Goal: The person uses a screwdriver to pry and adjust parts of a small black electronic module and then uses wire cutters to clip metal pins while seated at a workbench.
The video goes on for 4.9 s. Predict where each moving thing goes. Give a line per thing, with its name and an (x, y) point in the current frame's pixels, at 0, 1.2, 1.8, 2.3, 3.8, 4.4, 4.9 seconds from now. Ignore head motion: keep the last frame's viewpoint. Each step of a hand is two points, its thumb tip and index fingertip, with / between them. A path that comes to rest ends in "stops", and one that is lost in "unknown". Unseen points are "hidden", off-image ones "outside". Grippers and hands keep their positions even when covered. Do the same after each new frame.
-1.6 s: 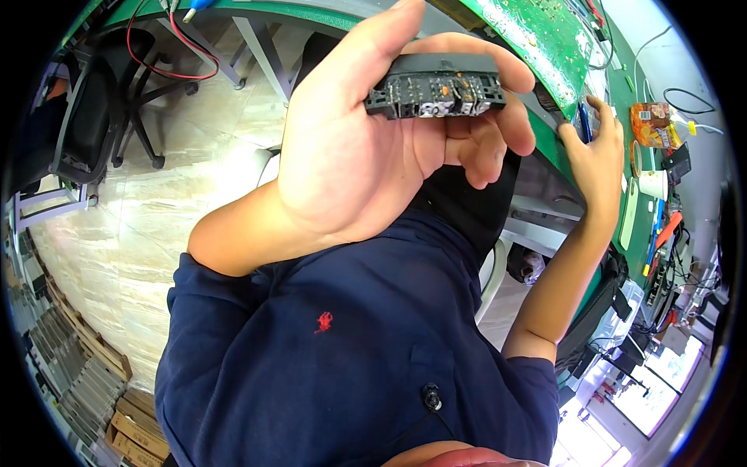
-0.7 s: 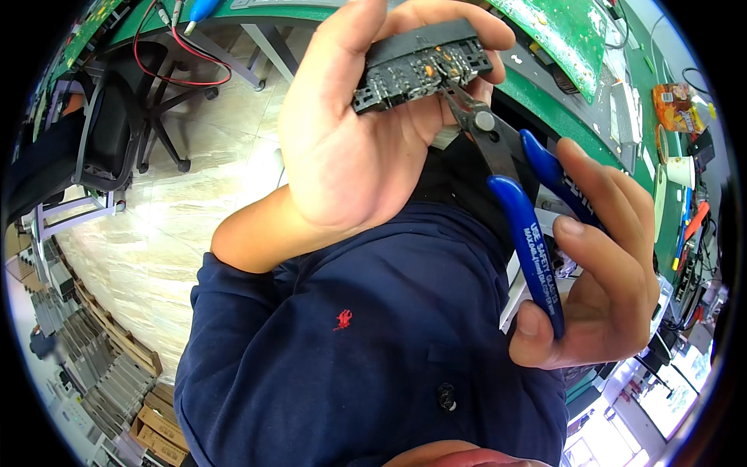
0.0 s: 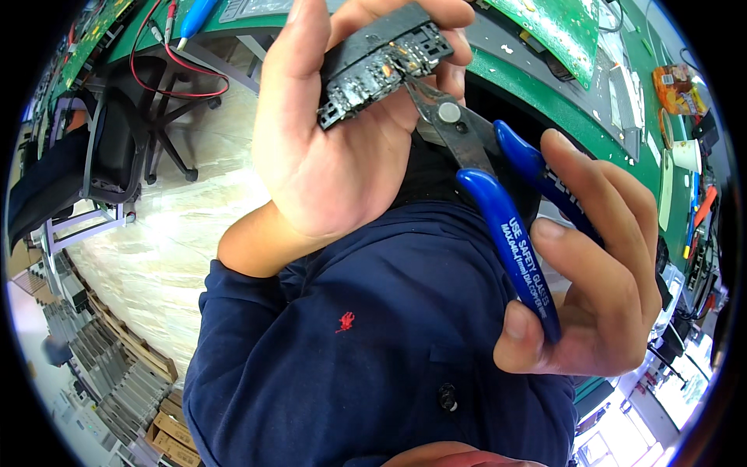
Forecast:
black connector module with metal pins: (383, 65) (367, 88) (334, 58) (368, 58) (370, 57) (408, 61) (418, 51)
blue-handled wire cutters: (500, 181) (478, 189) (440, 139) (444, 138) (476, 138) (494, 150) (501, 146)
left hand: (277, 25)/(443, 15) (201, 92)/(420, 17) (232, 54)/(363, 10) (304, 43)/(403, 26) (306, 52)/(402, 41) (366, 52)/(445, 55) (372, 56)/(444, 59)
right hand: (509, 293)/(553, 210) (463, 271)/(519, 210) (430, 238)/(480, 159) (430, 184)/(462, 93) (470, 193)/(498, 85) (504, 207)/(524, 92) (522, 207)/(530, 89)

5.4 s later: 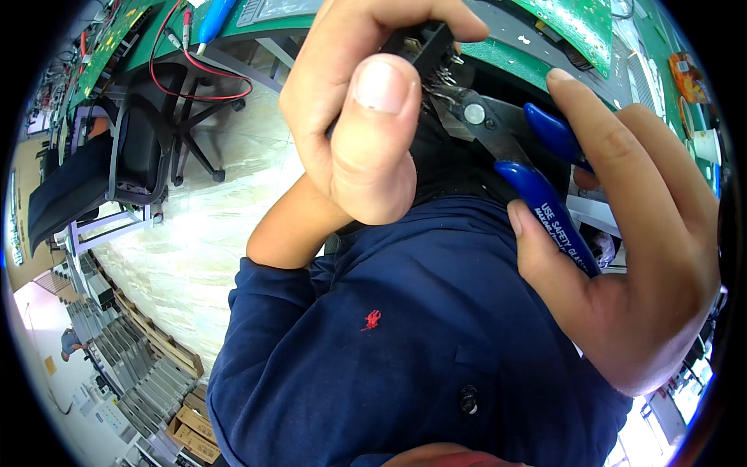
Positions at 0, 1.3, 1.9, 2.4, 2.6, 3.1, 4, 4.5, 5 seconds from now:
black connector module with metal pins: (423, 61) (411, 73) (443, 56) (449, 79) (457, 76) (457, 77) (462, 52) (467, 45) (468, 94)
blue-handled wire cutters: (523, 149) (512, 147) (495, 134) (489, 159) (493, 152) (489, 144) (492, 127) (486, 120) (511, 139)
left hand: (377, 59)/(451, 53) (383, 71)/(450, 59) (394, 62)/(457, 53) (389, 66)/(459, 59) (398, 66)/(466, 60) (438, 41)/(492, 44) (432, 5)/(477, 17) (469, 17)/(485, 32) (489, 138)/(513, 71)
right hand: (558, 214)/(548, 87) (517, 171)/(525, 94) (496, 153)/(535, 146) (485, 178)/(532, 179) (489, 169)/(540, 178) (482, 166)/(533, 176) (478, 155)/(530, 161) (478, 149)/(509, 121) (511, 160)/(533, 158)

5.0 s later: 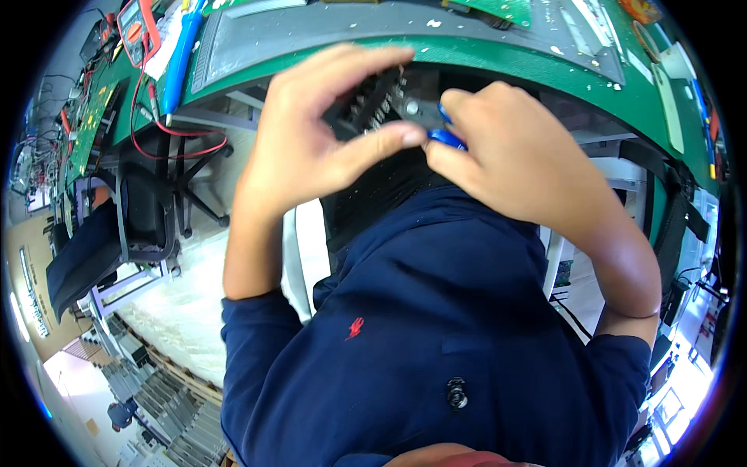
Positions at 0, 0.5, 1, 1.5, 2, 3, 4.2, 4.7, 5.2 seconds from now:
black connector module with metal pins: (371, 100) (391, 122) (415, 150) (423, 179) (437, 235) (421, 330) (403, 352) (71, 197) (239, 162)
blue-handled wire cutters: (437, 124) (437, 141) (465, 121) (536, 213) (552, 207) (550, 275) (519, 286) (612, 188) (665, 127)
left hand: (405, 132)/(407, 62) (394, 136)/(403, 111) (430, 145)/(434, 92) (404, 239)/(418, 201) (463, 294)/(492, 144) (408, 334)/(399, 250) (405, 363)/(395, 284) (191, 247)/(153, 107) (329, 218)/(259, 101)
right hand: (440, 144)/(468, 135) (469, 145)/(476, 134) (504, 126)/(508, 117) (566, 230)/(582, 201) (583, 220)/(595, 175) (582, 281)/(590, 258) (561, 289)/(553, 261) (624, 166)/(632, 146) (643, 123)/(661, 136)

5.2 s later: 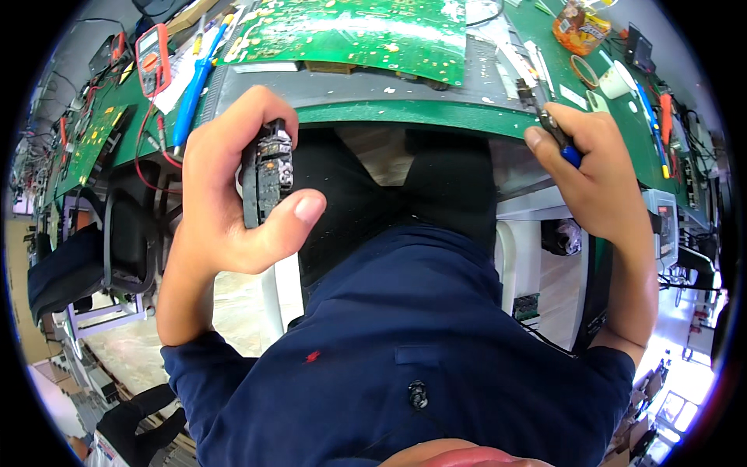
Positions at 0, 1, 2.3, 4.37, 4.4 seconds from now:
black connector module with metal pins: (268, 173) (345, 167) (283, 128) (274, 70) (276, 70)
blue-handled wire cutters: (558, 134) (567, 39) hidden (549, 62) (549, 62)
left hand: (316, 204)/(280, 142) (385, 181)/(355, 109) (296, 130)/(286, 95) (275, 76)/(261, 56) (278, 75)/(264, 56)
right hand: (536, 137)/(558, 143) (556, 38)/(569, 28) outside (477, 3)/(488, 6) outside

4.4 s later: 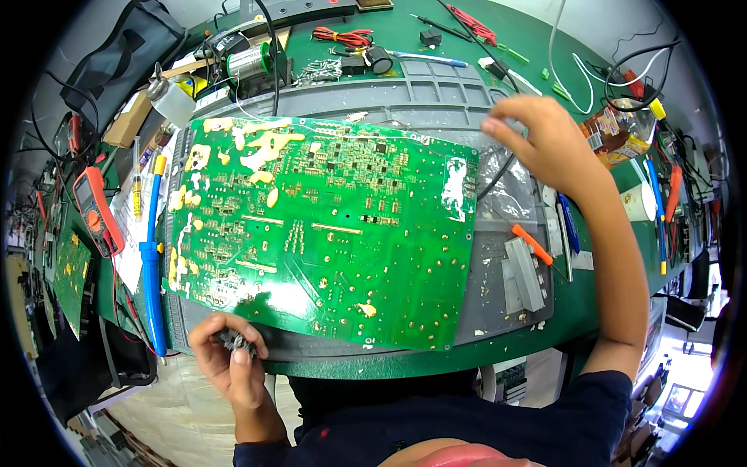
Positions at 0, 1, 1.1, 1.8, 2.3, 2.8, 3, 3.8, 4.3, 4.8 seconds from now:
black connector module with metal pins: (236, 343) (222, 323) (223, 320) (264, 419) outside outside outside outside outside outside
left hand: (241, 355)/(214, 313) (217, 339)/(206, 274) (220, 337)/(204, 269) (270, 439)/(231, 375) outside outside outside outside outside outside
right hand: (487, 132)/(498, 129) (384, 82)/(382, 78) (399, 63)/(396, 58) (485, 149)/(456, 108) outside outside outside outside outside outside/(330, 464)

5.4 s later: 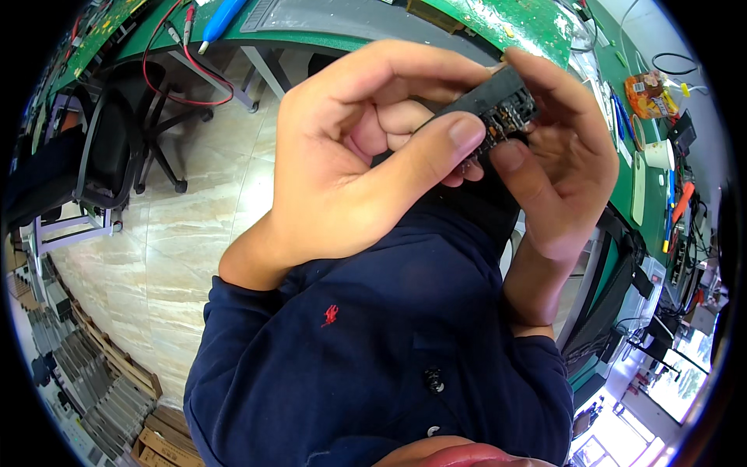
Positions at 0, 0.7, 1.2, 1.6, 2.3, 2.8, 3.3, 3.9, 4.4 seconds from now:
black connector module with metal pins: (493, 114) (485, 116) (492, 127) (494, 136) (495, 131) (452, 158) (460, 181) (473, 189) (484, 166)
left hand: (468, 120)/(476, 67) (450, 107)/(473, 70) (461, 121)/(472, 78) (464, 134)/(468, 99) (466, 146)/(460, 113) (448, 184)/(461, 124) (477, 200)/(489, 137) (469, 245)/(486, 130) (454, 220)/(470, 115)
right hand: (495, 151)/(515, 58) (503, 132)/(527, 119) (510, 137)/(533, 128) (493, 162)/(539, 123) (474, 170)/(540, 104) (502, 174)/(517, 148) (475, 169)/(522, 162) (460, 208)/(536, 144) (479, 212)/(541, 117)

